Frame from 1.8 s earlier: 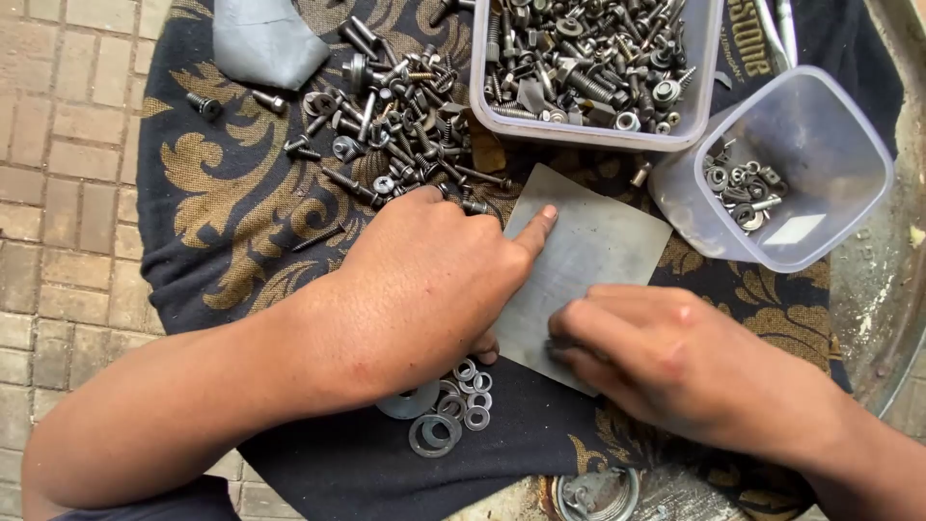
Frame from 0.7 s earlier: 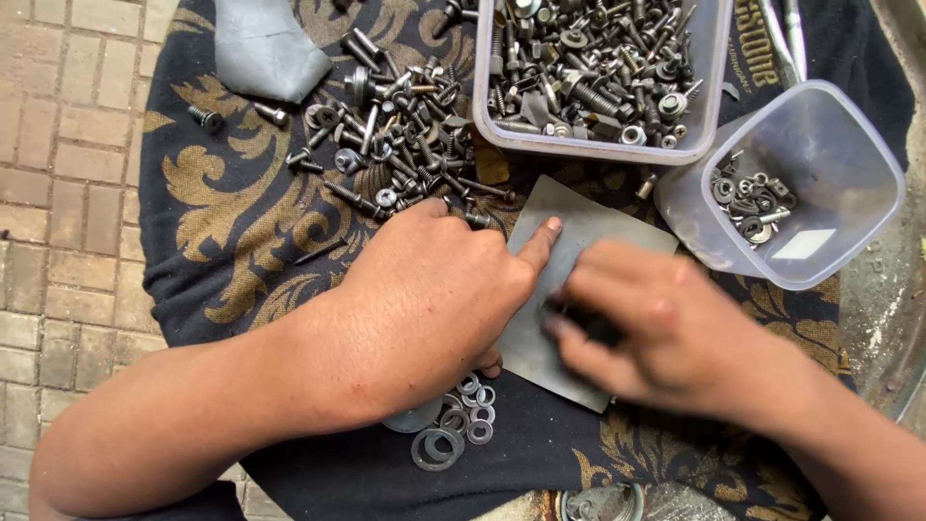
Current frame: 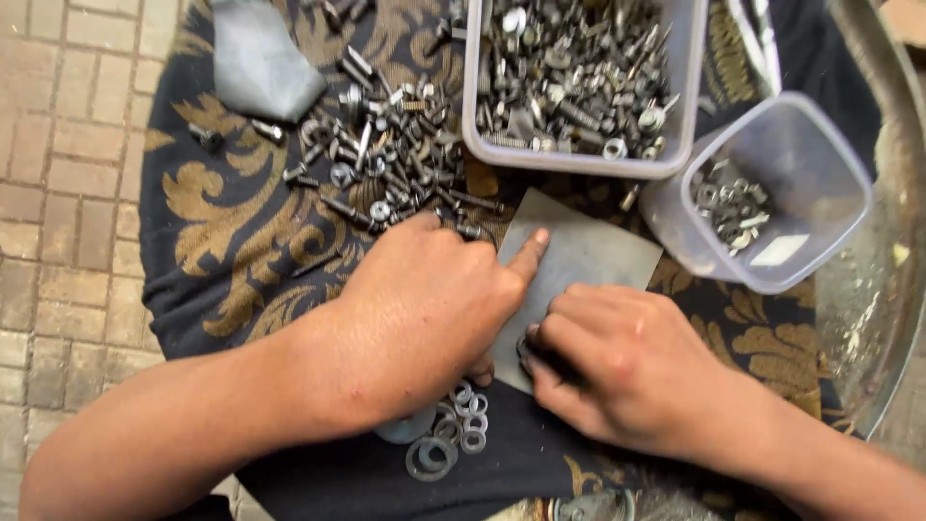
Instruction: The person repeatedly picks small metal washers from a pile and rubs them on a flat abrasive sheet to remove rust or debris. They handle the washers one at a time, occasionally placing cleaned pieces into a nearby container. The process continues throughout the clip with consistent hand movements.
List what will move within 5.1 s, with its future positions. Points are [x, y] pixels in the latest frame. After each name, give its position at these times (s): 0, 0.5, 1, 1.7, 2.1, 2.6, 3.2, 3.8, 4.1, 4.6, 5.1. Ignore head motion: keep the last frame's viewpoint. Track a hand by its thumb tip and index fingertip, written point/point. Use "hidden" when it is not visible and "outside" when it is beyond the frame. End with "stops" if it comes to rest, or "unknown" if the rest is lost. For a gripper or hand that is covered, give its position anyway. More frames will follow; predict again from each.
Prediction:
gray rectangular sandpaper sheet: [561, 298] [561, 298] [561, 298] [573, 321] [577, 364] [524, 327] [499, 306] [504, 315] [503, 308] stops
thick metal ring washer: [530, 350] [535, 374] [542, 372] [629, 352] [651, 335] [604, 338] [587, 335] [561, 338] [553, 353] hidden hidden
left hand: [485, 371]/[542, 230] [491, 385]/[546, 229] [486, 378]/[544, 232] [573, 316]/[615, 198] [544, 295]/[560, 256] [480, 287]/[438, 292] [432, 309]/[440, 324] [469, 316]/[462, 337] [516, 329]/[505, 314] [511, 333]/[504, 321] [516, 325]/[504, 322]
right hand: [526, 363]/[560, 355] [531, 395]/[562, 389] [543, 389]/[575, 377] [623, 373]/[636, 346] [655, 352]/[660, 319] [597, 360]/[609, 332] [587, 350]/[590, 320] [560, 350]/[578, 333] [549, 366]/[587, 362] [545, 384]/[568, 369] [540, 388]/[567, 376]

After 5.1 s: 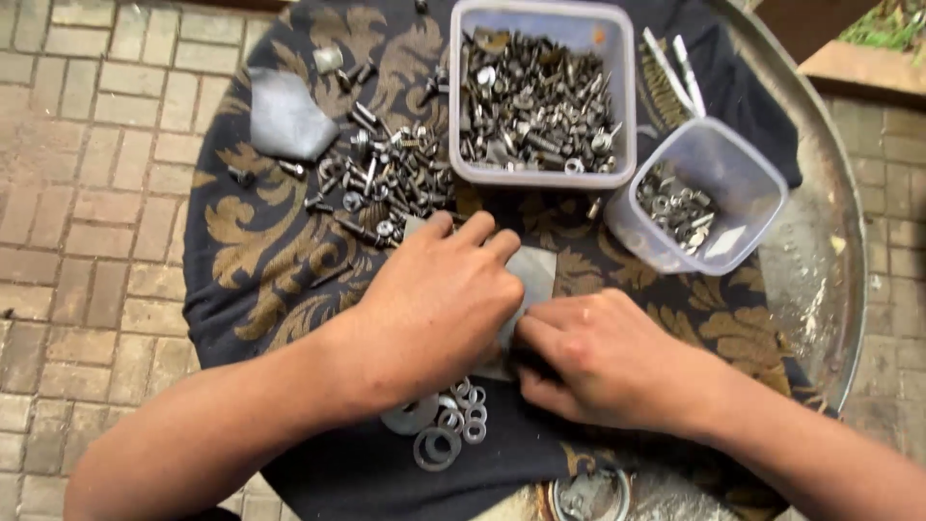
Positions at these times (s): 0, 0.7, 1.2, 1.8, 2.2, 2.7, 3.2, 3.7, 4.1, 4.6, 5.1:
thick metal ring washer: hidden hidden hidden [518, 339] [524, 331] [520, 352] [521, 350] [519, 344] [533, 305] [538, 297] [545, 317]
left hand: [499, 311]/[489, 309] [496, 332]/[493, 294] [481, 353]/[497, 297] [482, 349]/[494, 305] [481, 336]/[492, 299] [478, 314]/[486, 301] [479, 321]/[483, 301] [481, 318]/[483, 299] [478, 323]/[486, 301] stops
right hand: [525, 368]/[547, 354] [527, 375]/[546, 364] [511, 378]/[522, 350] [522, 364]/[537, 347] [528, 335]/[541, 310] [552, 355]/[540, 319] [525, 366]/[529, 340] [518, 355]/[526, 337] [536, 317]/[534, 288] [540, 312]/[537, 277] [544, 326]/[564, 309]

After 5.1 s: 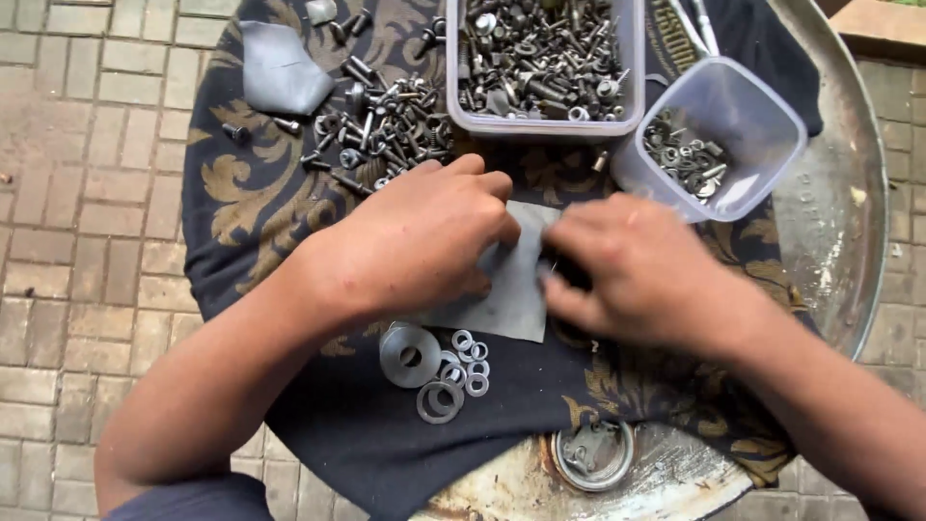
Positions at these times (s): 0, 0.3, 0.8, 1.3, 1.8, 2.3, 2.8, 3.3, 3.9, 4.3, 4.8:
thick metal ring washer: [547, 269] hidden hidden hidden hidden hidden hidden [517, 334] [542, 281] [634, 233] [637, 211]
left hand: [473, 275]/[488, 258] [478, 287]/[495, 256] [489, 302]/[503, 243] [486, 295]/[502, 245] [488, 303]/[503, 246] [484, 299]/[501, 247] [489, 298]/[501, 247] [489, 301]/[501, 246] [485, 306]/[496, 250] [492, 306]/[506, 255] [499, 305]/[505, 255]
right hand: [546, 277]/[565, 260] [533, 324]/[560, 314] [530, 336]/[556, 323] [530, 346]/[557, 328] [539, 332]/[560, 321] [527, 329]/[556, 319] [525, 334]/[552, 327] [534, 324]/[557, 315] [544, 304]/[548, 284] [680, 230]/[616, 240] [689, 205]/[638, 226]

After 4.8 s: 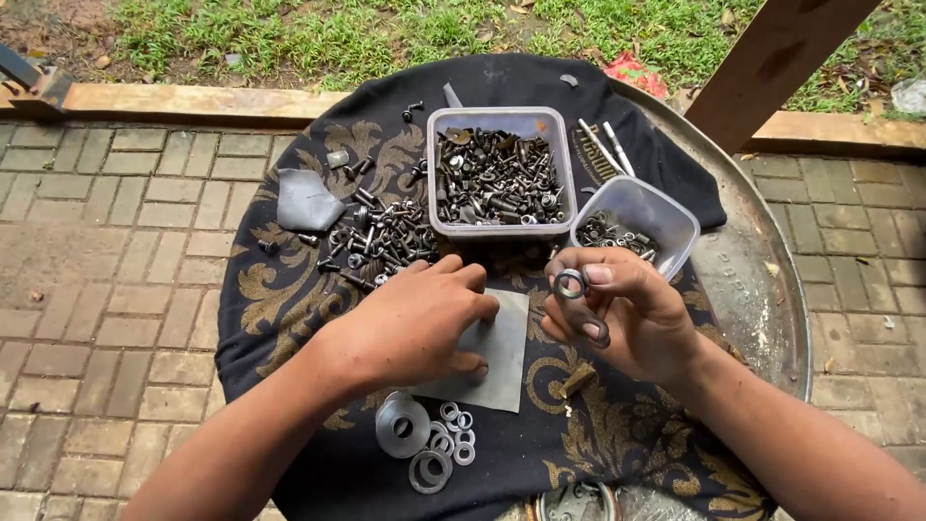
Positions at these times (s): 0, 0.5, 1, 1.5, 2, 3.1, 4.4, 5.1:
thick metal ring washer: [569, 284] [502, 387] [482, 437] stops
left hand: [476, 369]/[479, 327] [472, 367]/[471, 328] [471, 369]/[472, 326] [460, 359]/[477, 318] [489, 351]/[475, 321] [497, 356]/[470, 331] [491, 351]/[478, 326] [471, 352]/[462, 326]
right hand: [591, 274]/[564, 292] [504, 397]/[501, 373] [475, 447]/[497, 422] [573, 305]/[567, 298] [619, 237]/[609, 228] [612, 278]/[597, 277] [532, 291]/[539, 301] [521, 358]/[501, 338]

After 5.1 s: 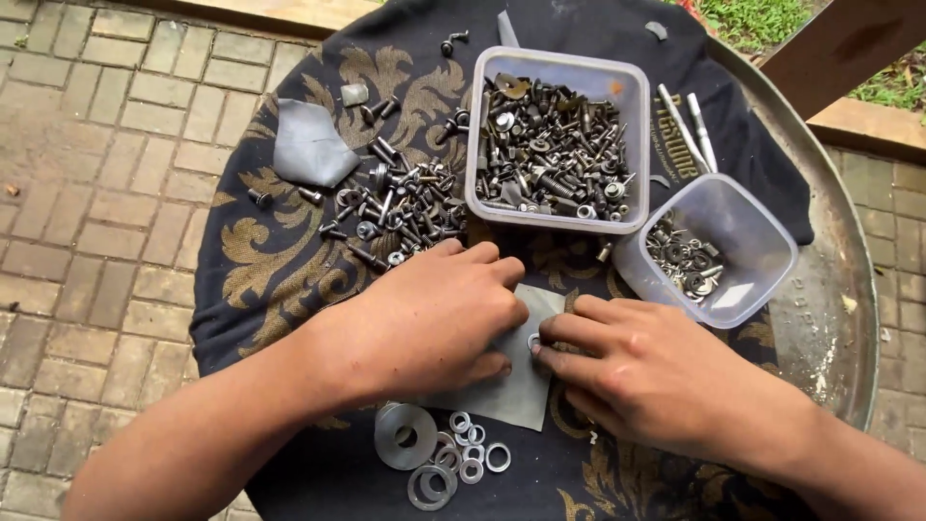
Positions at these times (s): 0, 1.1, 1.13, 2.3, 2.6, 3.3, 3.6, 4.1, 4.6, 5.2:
left hand: [499, 364]/[491, 330] [484, 358]/[493, 332] [484, 357]/[496, 329] [483, 359]/[500, 328] [486, 351]/[498, 329] [491, 336]/[498, 330] [488, 348]/[500, 328] [487, 368]/[499, 326] stops
right hand: [560, 385]/[539, 357] [554, 361]/[557, 366] [546, 381]/[546, 373] [549, 410]/[537, 377] [527, 431]/[514, 382] [558, 401]/[559, 376] [561, 402]/[564, 382] [574, 384]/[565, 369] [541, 409]/[536, 367] [533, 387]/[543, 380]

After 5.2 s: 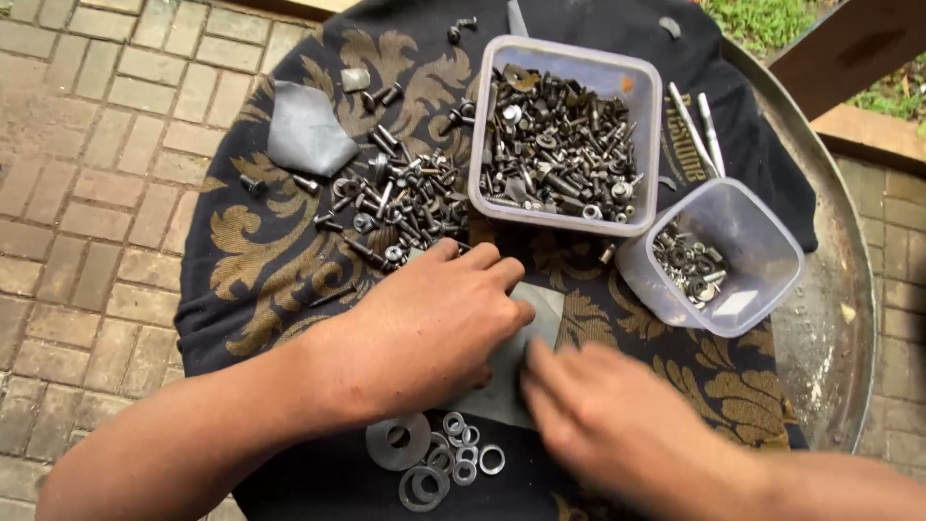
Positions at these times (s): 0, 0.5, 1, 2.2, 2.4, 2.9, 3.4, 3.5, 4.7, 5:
left hand: [484, 366]/[504, 327] [480, 374]/[494, 329] [488, 337]/[488, 344] [468, 364]/[487, 341] [466, 370]/[485, 344] [465, 376]/[487, 346] [477, 353]/[490, 340] [476, 351]/[487, 343] [485, 344]/[491, 340] [489, 343]/[493, 340]
right hand: [531, 391]/[541, 383] [559, 350]/[543, 327] [559, 330]/[543, 330] [560, 324]/[556, 316] [559, 328]/[569, 327] [553, 334]/[567, 326] [572, 360]/[546, 329] [575, 371]/[543, 334] [586, 368]/[566, 326] [580, 386]/[557, 339]

